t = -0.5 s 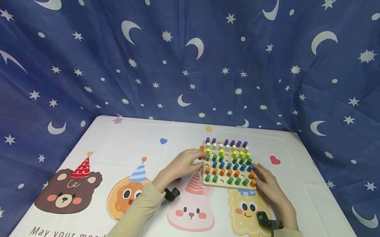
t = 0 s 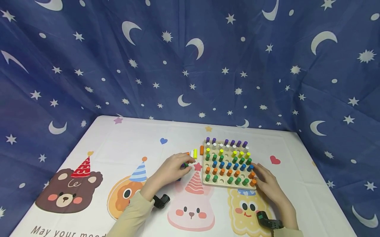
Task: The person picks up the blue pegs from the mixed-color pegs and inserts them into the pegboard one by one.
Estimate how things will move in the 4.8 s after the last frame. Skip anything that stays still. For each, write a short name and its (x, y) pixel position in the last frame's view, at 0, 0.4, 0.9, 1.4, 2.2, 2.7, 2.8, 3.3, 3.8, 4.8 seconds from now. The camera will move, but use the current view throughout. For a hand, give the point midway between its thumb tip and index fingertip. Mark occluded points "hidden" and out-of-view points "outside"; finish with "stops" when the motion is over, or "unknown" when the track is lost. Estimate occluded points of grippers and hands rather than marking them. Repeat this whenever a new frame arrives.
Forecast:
blue wooden peg: hidden hidden (175, 176) (176, 177) (178, 177) (180, 174) (181, 172) (186, 169) (194, 166) (204, 160)
left hand: (193, 165) (185, 170) (182, 175) (180, 178) (181, 178) (184, 175) (185, 174) (189, 170) (196, 167) (205, 161)

